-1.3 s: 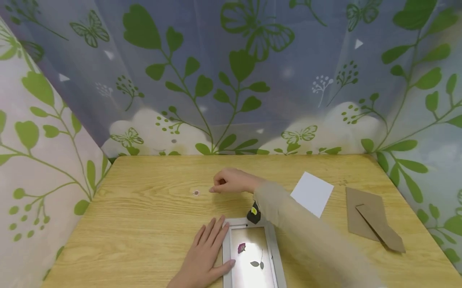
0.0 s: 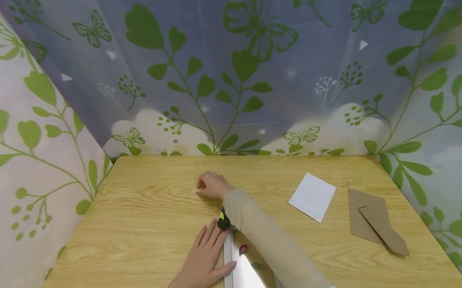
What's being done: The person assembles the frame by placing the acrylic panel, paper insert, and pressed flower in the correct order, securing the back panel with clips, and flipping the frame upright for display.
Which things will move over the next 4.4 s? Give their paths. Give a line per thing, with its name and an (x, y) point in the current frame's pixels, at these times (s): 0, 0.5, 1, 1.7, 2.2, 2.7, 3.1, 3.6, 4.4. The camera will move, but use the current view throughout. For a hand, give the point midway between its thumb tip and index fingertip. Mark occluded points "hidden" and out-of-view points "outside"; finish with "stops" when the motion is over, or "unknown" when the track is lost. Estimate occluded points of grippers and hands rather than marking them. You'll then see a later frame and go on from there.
small pressed daisy: (196, 193) (196, 193) (200, 189) (220, 202) (238, 247) (248, 284) (249, 285) (252, 278) (252, 278)
right hand: (200, 189) (199, 190) (202, 184) (222, 198) (239, 237) (249, 267) (247, 271) (249, 261) (258, 260)

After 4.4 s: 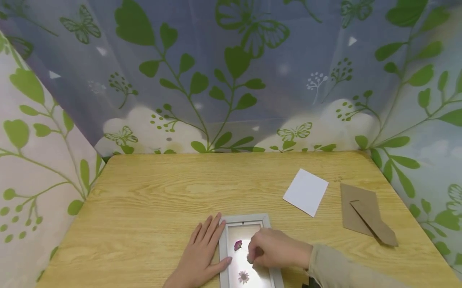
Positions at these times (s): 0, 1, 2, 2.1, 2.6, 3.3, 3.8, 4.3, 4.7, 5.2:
white picture frame: (250, 255) (250, 252) (251, 238) stops
left hand: (229, 233) (229, 231) (230, 216) unknown
right hand: (253, 256) (263, 241) (264, 226) (264, 225) (292, 182) (297, 183) (299, 190) (306, 193) (308, 197) (306, 194)

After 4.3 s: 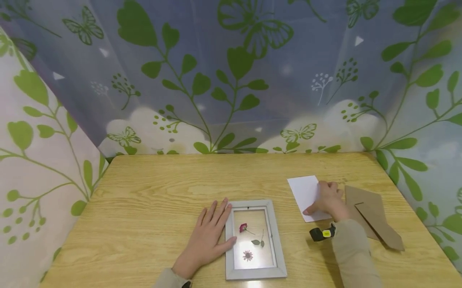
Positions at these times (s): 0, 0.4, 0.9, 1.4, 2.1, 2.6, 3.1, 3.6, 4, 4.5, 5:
white paper insert: (308, 198) (311, 199) (310, 200) (308, 201) (313, 202) (317, 203) (319, 195) (304, 188) (287, 192) (270, 214) (258, 229)
right hand: (309, 195) (312, 199) (310, 196) (305, 194) (308, 193) (315, 188) (317, 178) (306, 171) (290, 176) (273, 195) (263, 210)

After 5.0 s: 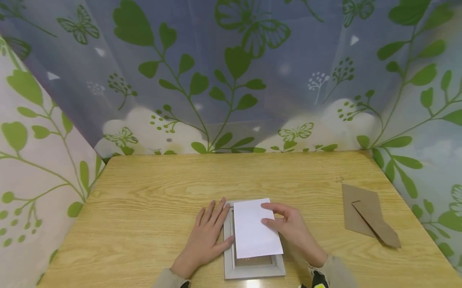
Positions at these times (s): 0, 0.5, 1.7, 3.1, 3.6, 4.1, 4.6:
white paper insert: (256, 228) (251, 233) (254, 235) (250, 237) (249, 235) stops
right hand: (261, 209) (256, 215) (255, 220) (243, 254) (242, 248) (250, 232) unknown

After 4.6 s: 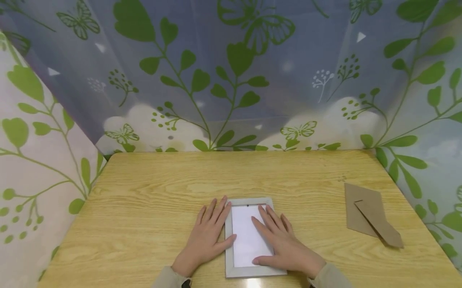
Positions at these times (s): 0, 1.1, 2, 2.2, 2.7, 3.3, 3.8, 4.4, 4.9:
brown back panel with stand: (366, 210) (366, 210) (366, 209) (362, 207) (344, 190) (298, 196) (261, 237) (253, 258) (254, 257)

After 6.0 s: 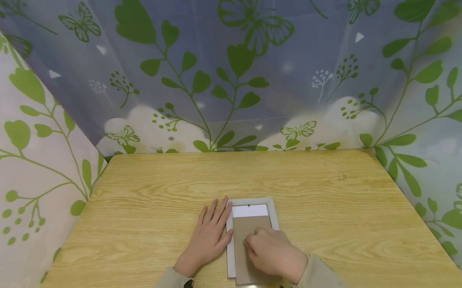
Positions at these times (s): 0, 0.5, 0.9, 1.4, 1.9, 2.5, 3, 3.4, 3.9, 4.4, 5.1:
white picture frame: (255, 237) (255, 237) (255, 237) (255, 237) (255, 237) (255, 237) (255, 237) (255, 237) (255, 237) (254, 231) (252, 200)
brown back panel with stand: (256, 249) (255, 240) (254, 234) (254, 234) (254, 235) (254, 235) (254, 235) (254, 235) (254, 235) (254, 230) (251, 198)
right hand: (250, 242) (248, 233) (246, 229) (244, 229) (246, 230) (263, 219) (265, 222) (266, 221) (268, 222) (268, 218) (264, 189)

